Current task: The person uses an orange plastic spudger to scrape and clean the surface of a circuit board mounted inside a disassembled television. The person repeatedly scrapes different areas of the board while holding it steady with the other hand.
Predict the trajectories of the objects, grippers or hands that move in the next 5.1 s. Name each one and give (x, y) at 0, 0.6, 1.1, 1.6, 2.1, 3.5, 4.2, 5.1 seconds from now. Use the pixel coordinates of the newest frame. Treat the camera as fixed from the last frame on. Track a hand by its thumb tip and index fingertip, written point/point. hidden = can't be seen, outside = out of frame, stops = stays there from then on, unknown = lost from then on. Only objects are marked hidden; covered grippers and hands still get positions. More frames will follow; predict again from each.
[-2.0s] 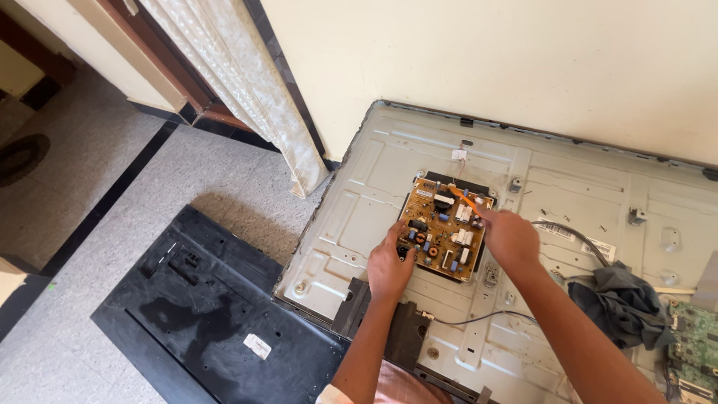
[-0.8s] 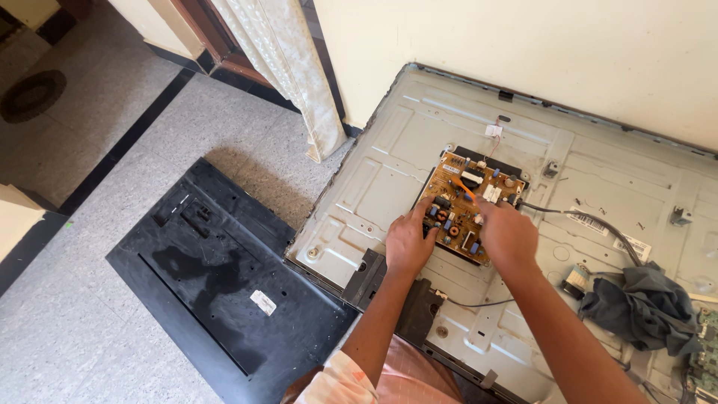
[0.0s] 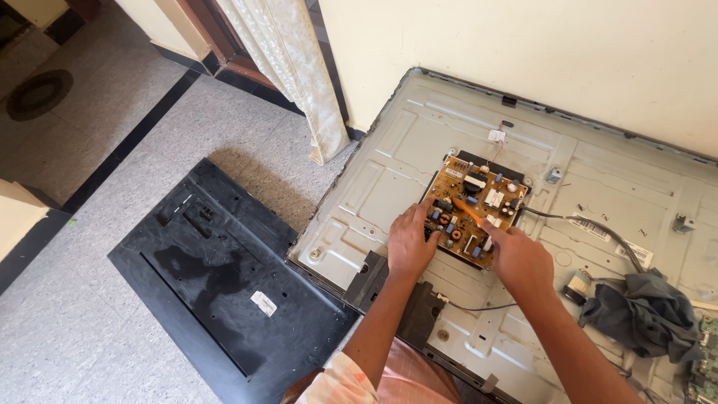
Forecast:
orange plastic toothbrush-like tool: (476, 217) (445, 208) (446, 205) (450, 200) (480, 218) (448, 243) (441, 235) (436, 246)
left hand: (437, 234)/(429, 197) (434, 234)/(425, 199) (434, 234)/(423, 194) (436, 233)/(423, 192) (435, 234)/(422, 192) (447, 251)/(440, 248) (428, 250)/(436, 237) (419, 266)/(427, 253)
right hand: (497, 243)/(482, 223) (465, 227)/(451, 212) (472, 225)/(455, 211) (469, 220)/(458, 204) (504, 235)/(487, 218) (423, 289)/(447, 251) (449, 291)/(453, 256) (485, 295)/(490, 265)

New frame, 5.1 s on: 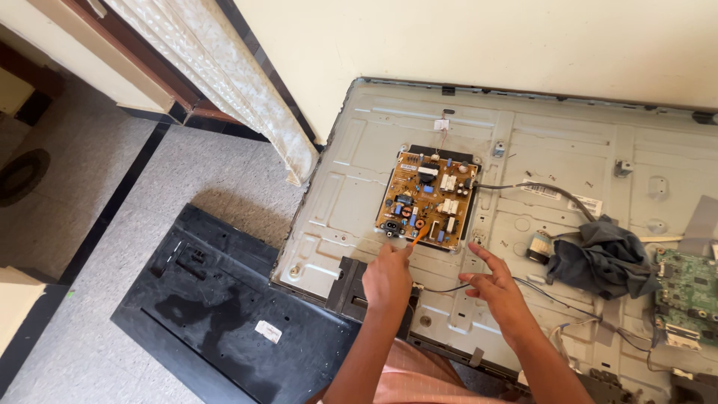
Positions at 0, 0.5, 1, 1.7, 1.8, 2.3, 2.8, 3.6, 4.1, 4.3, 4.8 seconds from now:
orange plastic toothbrush-like tool: (416, 239) (412, 252) (442, 238) (468, 225) (468, 225) (463, 223) (482, 214) (453, 239) (424, 229) (447, 231) (496, 221)
left hand: (404, 261)/(410, 247) (401, 268)/(409, 256) (434, 235)/(440, 222) (394, 224)/(388, 203) (395, 224)/(389, 202) (397, 224)/(393, 203) (396, 223)/(394, 203) (391, 219)/(389, 203) (381, 213)/(380, 199) (383, 213)/(380, 199) (399, 220)/(390, 203)
right hand: (471, 275)/(471, 246) (475, 276)/(473, 247) (437, 267)/(446, 239) (486, 246)/(477, 225) (496, 238)/(485, 227) (491, 216)/(477, 210) (513, 217)/(499, 211) (483, 253)/(468, 242) (451, 243)/(435, 229) (471, 245)/(459, 234) (515, 248)/(508, 225)

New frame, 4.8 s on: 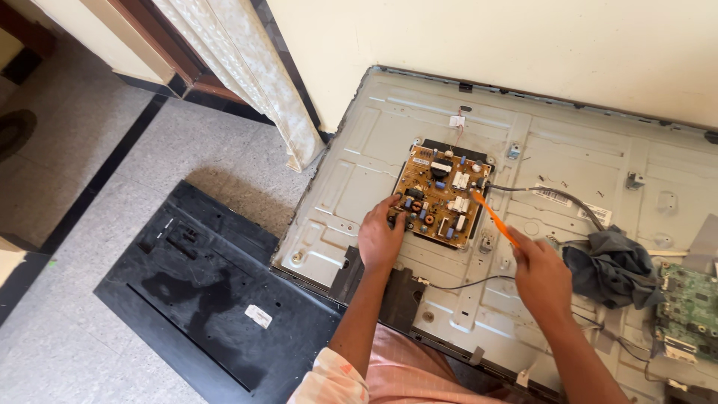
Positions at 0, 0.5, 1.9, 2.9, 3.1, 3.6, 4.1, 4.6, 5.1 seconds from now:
orange plastic toothbrush-like tool: (499, 223) (487, 236) (489, 184) (512, 180) (466, 182) (466, 183) (469, 178) (466, 178) (455, 185)
right hand: (516, 251)/(511, 228) (503, 276)/(494, 245) (511, 210)/(498, 189) (524, 207)/(517, 185) (492, 212)/(478, 189) (486, 203)/(475, 194) (489, 207)/(475, 184) (487, 208)/(471, 181) (479, 210)/(462, 185)

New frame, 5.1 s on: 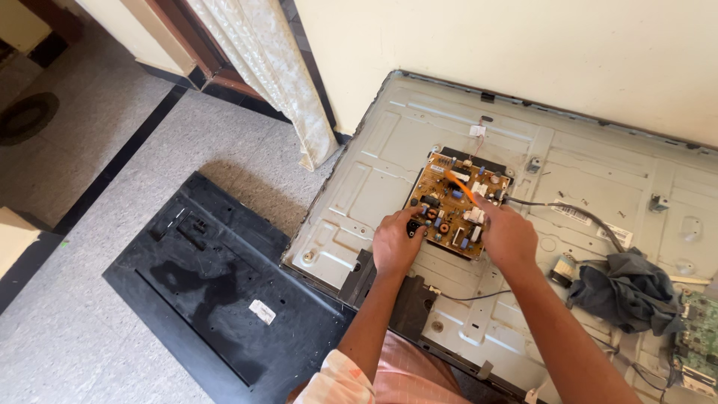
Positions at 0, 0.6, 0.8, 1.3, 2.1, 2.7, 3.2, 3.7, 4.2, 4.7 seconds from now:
orange plastic toothbrush-like tool: (469, 194) (489, 192) (480, 201) (479, 200) (480, 204) (460, 199) (459, 205) (454, 207) (457, 216) (463, 211)
right hand: (491, 221)/(476, 195) (507, 225)/(494, 196) (501, 225)/(482, 201) (506, 230)/(487, 203) (513, 226)/(490, 206) (494, 214)/(470, 197) (491, 217)/(469, 204) (475, 220)/(458, 206) (483, 238)/(467, 219) (487, 231)/(471, 211)

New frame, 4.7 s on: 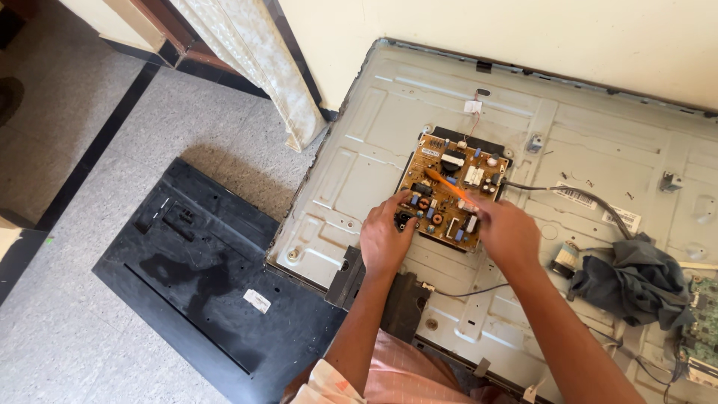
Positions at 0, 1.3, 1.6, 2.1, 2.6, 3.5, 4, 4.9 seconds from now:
orange plastic toothbrush-like tool: (459, 193) (449, 160) (497, 165) (500, 175) (507, 180) (524, 188) (523, 161) (585, 151)
right hand: (484, 214)/(466, 193) (468, 185)/(458, 162) (527, 182)/(506, 165) (525, 196)/(509, 177) (534, 198)/(517, 180) (547, 209)/(533, 188) (552, 172)/(539, 156) (604, 173)/(594, 156)

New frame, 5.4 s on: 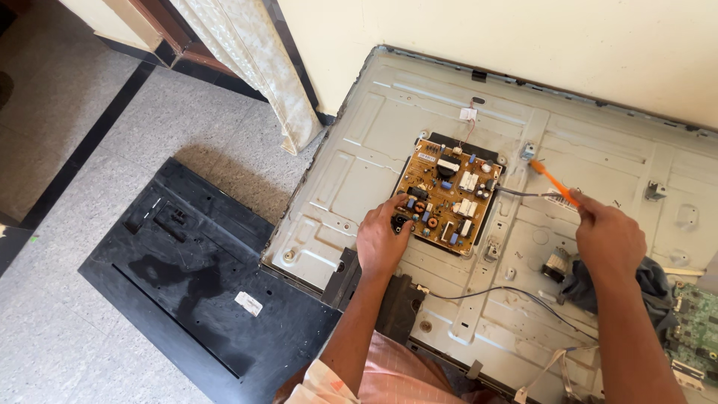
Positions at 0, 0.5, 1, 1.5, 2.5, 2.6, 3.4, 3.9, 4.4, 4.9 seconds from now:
orange plastic toothbrush-like tool: (562, 190) (549, 187) (554, 187) (564, 190) (527, 237) (546, 216) (547, 221) (534, 201) (521, 190) (503, 202)
right hand: (576, 214)/(570, 200) (574, 210)/(563, 196) (571, 211)/(564, 199) (578, 216)/(571, 202) (565, 244)/(551, 229) (582, 238)/(567, 223) (565, 247)/(557, 230) (551, 217)/(546, 203) (533, 203)/(528, 189) (515, 217)/(509, 200)

